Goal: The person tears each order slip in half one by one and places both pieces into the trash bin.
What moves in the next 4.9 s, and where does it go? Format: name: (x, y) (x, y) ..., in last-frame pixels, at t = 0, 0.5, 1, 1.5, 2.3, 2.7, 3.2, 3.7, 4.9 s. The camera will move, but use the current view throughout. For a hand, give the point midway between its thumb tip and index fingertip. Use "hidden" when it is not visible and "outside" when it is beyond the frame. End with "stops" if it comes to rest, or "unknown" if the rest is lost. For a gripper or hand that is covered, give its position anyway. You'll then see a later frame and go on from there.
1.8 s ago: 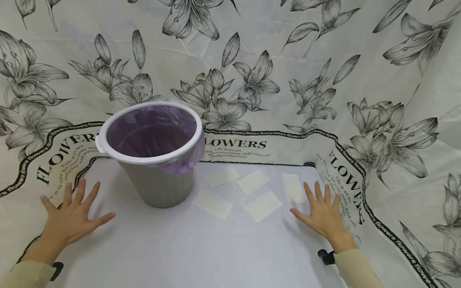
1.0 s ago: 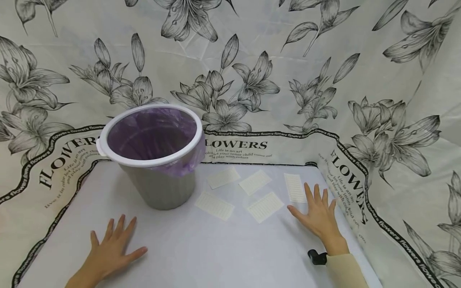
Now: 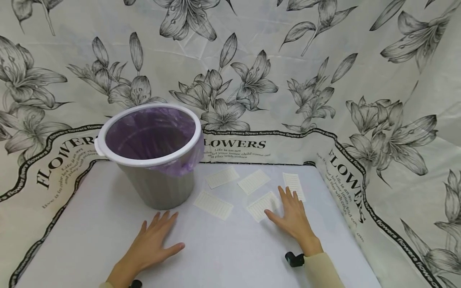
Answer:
white lined order slip: (213, 205) (213, 205) (213, 205) (213, 205) (213, 205) (215, 207) (215, 212) (217, 213) (212, 219)
left hand: (189, 227) (198, 219) (207, 216) (213, 208) (220, 198) (221, 198) (221, 204) stops
right hand: (279, 198) (259, 203) (246, 202) (236, 202) (231, 203) (230, 206) (228, 205) (230, 202) (224, 207)

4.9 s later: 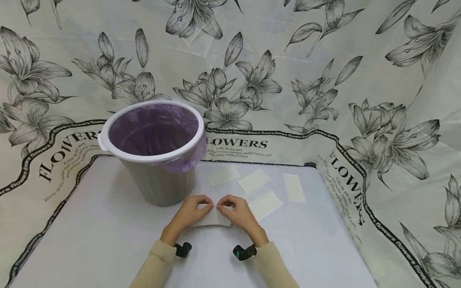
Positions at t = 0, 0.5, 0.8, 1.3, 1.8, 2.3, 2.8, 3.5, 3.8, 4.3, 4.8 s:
left hand: (221, 204) (224, 206) (220, 208) (219, 210) (218, 212) (217, 209) (213, 208) (209, 206) (209, 205) (206, 209) (204, 208)

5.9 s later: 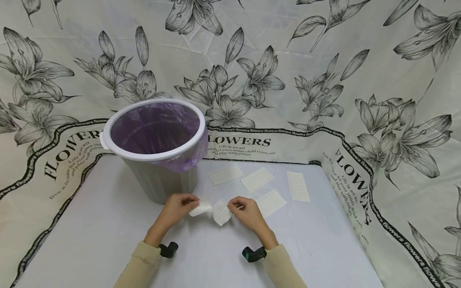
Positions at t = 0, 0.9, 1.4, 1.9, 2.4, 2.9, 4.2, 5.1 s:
white lined order slip: (201, 209) (199, 210) (192, 211) (193, 210) (199, 205) (198, 190) (154, 142) (134, 126)
half of a white order slip: (222, 213) (226, 208) (231, 208) (234, 204) (233, 199) (228, 187) (210, 158) (181, 115)
left hand: (206, 202) (199, 200) (195, 200) (200, 200) (205, 194) (199, 181) (149, 137) (126, 120)
right hand: (236, 204) (242, 203) (246, 201) (249, 197) (247, 191) (244, 178) (229, 151) (200, 107)

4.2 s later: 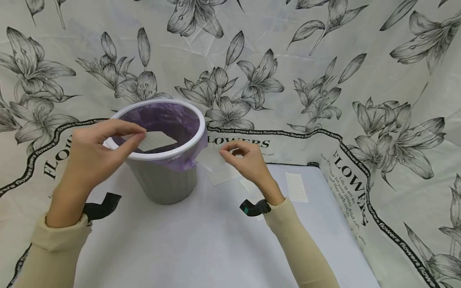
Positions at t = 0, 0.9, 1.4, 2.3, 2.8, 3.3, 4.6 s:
white lined order slip: (156, 142) (136, 126) (136, 126) (134, 122) (133, 122) (144, 122) hidden
half of a white order slip: (210, 158) (182, 115) (173, 115) (177, 138) hidden hidden hidden
left hand: (151, 136) (128, 119) (132, 119) (132, 112) (135, 110) (146, 111) (215, 146)
right hand: (229, 152) (201, 107) (189, 106) (187, 116) (207, 107) (217, 106) (248, 150)

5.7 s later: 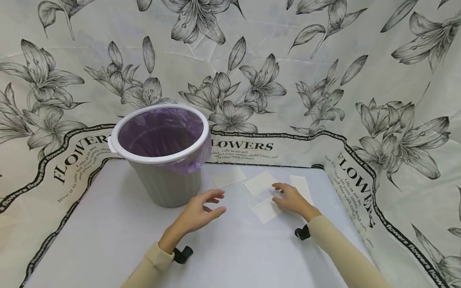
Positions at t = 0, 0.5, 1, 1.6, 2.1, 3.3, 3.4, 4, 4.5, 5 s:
white lined order slip: (268, 210) (268, 210) (266, 207) (264, 205) (263, 205) (251, 208) (248, 208) (227, 213) (223, 215) (222, 219)
left hand: (233, 200) (238, 208) (241, 209) (243, 211) (243, 212) (233, 198) (232, 197) (229, 194) (231, 204) (228, 208)
right hand: (279, 191) (282, 193) (280, 195) (278, 198) (277, 199) (263, 197) (260, 197) (242, 201) (238, 205) (236, 207)

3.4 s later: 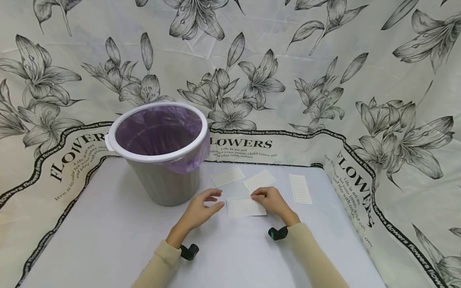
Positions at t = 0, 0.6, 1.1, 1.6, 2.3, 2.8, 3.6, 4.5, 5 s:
white lined order slip: (246, 206) (227, 211) (223, 214) (222, 217) (224, 219) (224, 222) (222, 225) (220, 226) (218, 229)
left hand: (231, 196) (227, 193) (229, 202) (227, 206) (230, 211) (229, 212) (227, 213) stops
right hand: (259, 196) (241, 200) (236, 203) (234, 206) (234, 210) (232, 212) (230, 213) (230, 215) (228, 216)

